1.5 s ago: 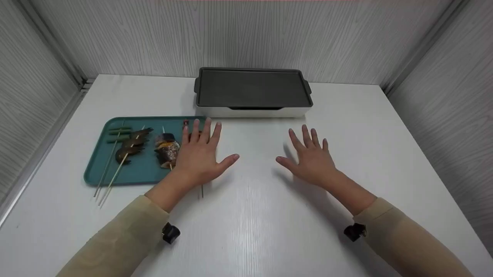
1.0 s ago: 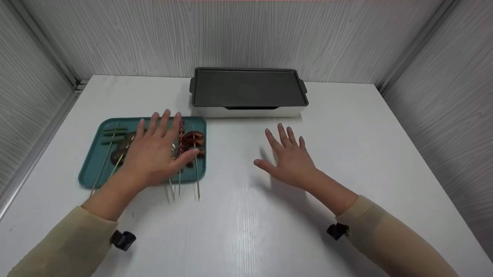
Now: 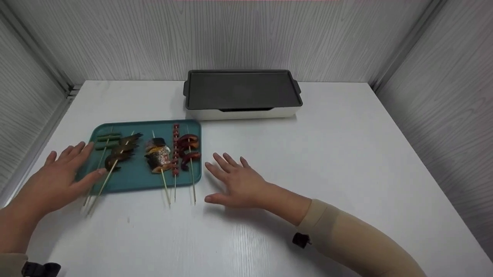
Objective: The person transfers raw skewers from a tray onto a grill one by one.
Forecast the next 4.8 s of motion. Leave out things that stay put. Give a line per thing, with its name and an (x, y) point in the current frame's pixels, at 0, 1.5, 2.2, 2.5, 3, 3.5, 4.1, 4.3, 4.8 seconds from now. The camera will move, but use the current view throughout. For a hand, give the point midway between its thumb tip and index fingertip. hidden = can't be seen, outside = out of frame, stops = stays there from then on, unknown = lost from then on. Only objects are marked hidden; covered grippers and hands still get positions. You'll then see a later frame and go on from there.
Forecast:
teal tray: (141, 155) (140, 156) (137, 156) (136, 156) (143, 156) (153, 156) (163, 155) stops
dark red octopus skewer: (190, 150) (187, 151) (183, 152) (181, 151) (187, 151) (194, 152) (201, 151) stops
thin red sausage skewer: (176, 150) (143, 154) (136, 156) (137, 155) (151, 154) (167, 153) (183, 151) (186, 151) (194, 150)
silver fish chunk skewer: (158, 155) (155, 156) (152, 156) (151, 156) (157, 155) (165, 156) (172, 155) stops
left hand: (96, 154) (84, 170) (81, 173) (81, 173) (88, 173) (98, 172) (108, 171) stops
right hand: (203, 177) (194, 179) (192, 177) (192, 177) (198, 175) (207, 174) (214, 173) stops

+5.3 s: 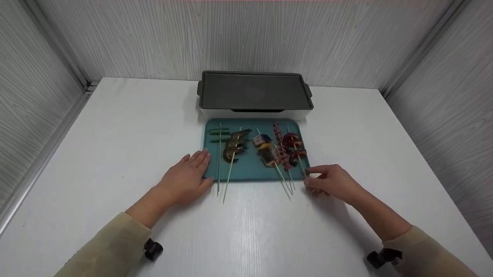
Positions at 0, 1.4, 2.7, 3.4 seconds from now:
dark red octopus skewer: (294, 148) (299, 141) (304, 85) (299, 82)
right hand: (301, 173) (312, 170) (309, 114) (301, 104)

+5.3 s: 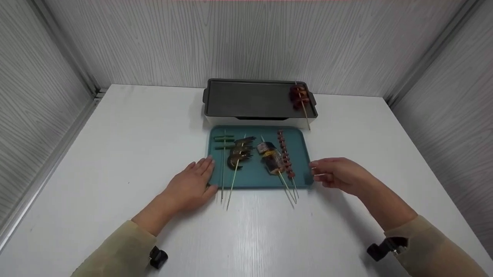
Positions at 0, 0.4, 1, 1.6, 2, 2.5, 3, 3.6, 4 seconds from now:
thin red sausage skewer: (286, 155) (286, 155) (286, 155) (286, 154) (289, 153) (293, 148) (299, 123) (289, 90) (283, 93)
right hand: (308, 162) (303, 179) (297, 181) (295, 182) (296, 183) (303, 181) (306, 157) (291, 117) (285, 115)

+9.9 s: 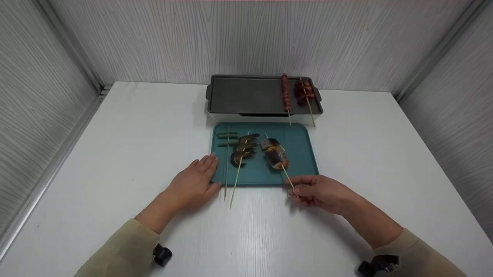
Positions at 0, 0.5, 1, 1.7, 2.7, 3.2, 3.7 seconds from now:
silver fish chunk skewer: (275, 154) (277, 153) (276, 150) (276, 140) (276, 100) (275, 86) (269, 87)
right hand: (287, 182) (288, 181) (289, 181) (289, 173) (284, 133) (277, 117) (268, 111)

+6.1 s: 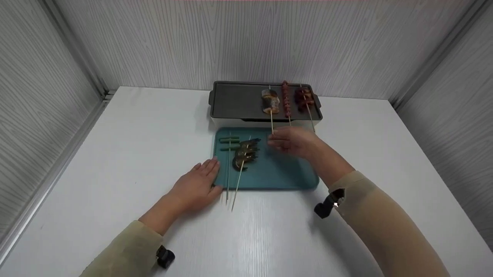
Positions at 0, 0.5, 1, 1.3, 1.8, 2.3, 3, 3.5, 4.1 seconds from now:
right hand: (270, 128) (288, 139) (301, 151) (301, 159) unknown

